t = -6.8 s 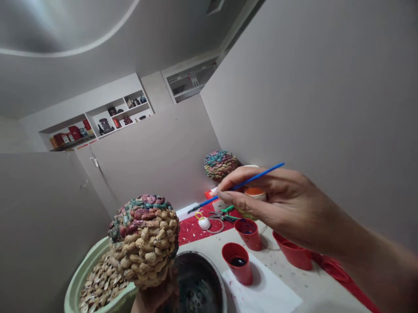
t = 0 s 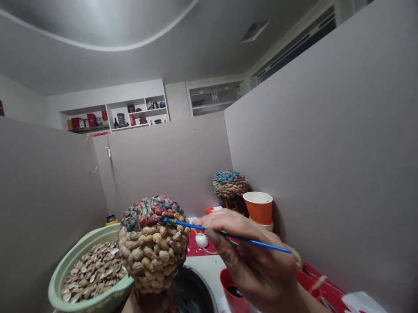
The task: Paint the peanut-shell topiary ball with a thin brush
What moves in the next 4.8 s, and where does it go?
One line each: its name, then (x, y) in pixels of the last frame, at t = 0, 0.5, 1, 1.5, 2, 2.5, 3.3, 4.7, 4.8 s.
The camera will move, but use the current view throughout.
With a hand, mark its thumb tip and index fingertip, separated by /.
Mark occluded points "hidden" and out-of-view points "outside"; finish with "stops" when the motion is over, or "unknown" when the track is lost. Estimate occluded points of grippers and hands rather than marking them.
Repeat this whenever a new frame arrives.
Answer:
partly painted peanut-shell topiary ball: (154, 243) (155, 244) (156, 245) (158, 246) (157, 245) (156, 244) (158, 245) (145, 234) (144, 232)
thin blue paintbrush: (226, 235) (229, 245) (221, 232) (217, 234) (226, 230) (222, 219) (217, 222) (235, 203) (232, 206)
left hand: (154, 264)/(161, 272) (170, 279)/(163, 279) unknown
right hand: (210, 234)/(204, 233) (211, 241)/(203, 242) (208, 229)/(205, 234) (206, 233)/(203, 238) (211, 229)/(208, 233) (212, 218)/(210, 223) (209, 222)/(203, 220) (225, 201)/(231, 208) (221, 206)/(227, 215)

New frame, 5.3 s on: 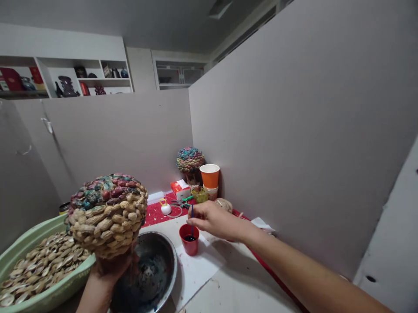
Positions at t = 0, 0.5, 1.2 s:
partly painted peanut-shell topiary ball: (107, 216) (111, 221) (120, 220)
thin blue paintbrush: (192, 217) (193, 222) (206, 184)
left hand: (135, 254)/(132, 247) (133, 248)/(131, 259) (134, 256)/(136, 258)
right hand: (187, 221)/(193, 226) (190, 218)/(194, 226) (207, 177)/(209, 179)

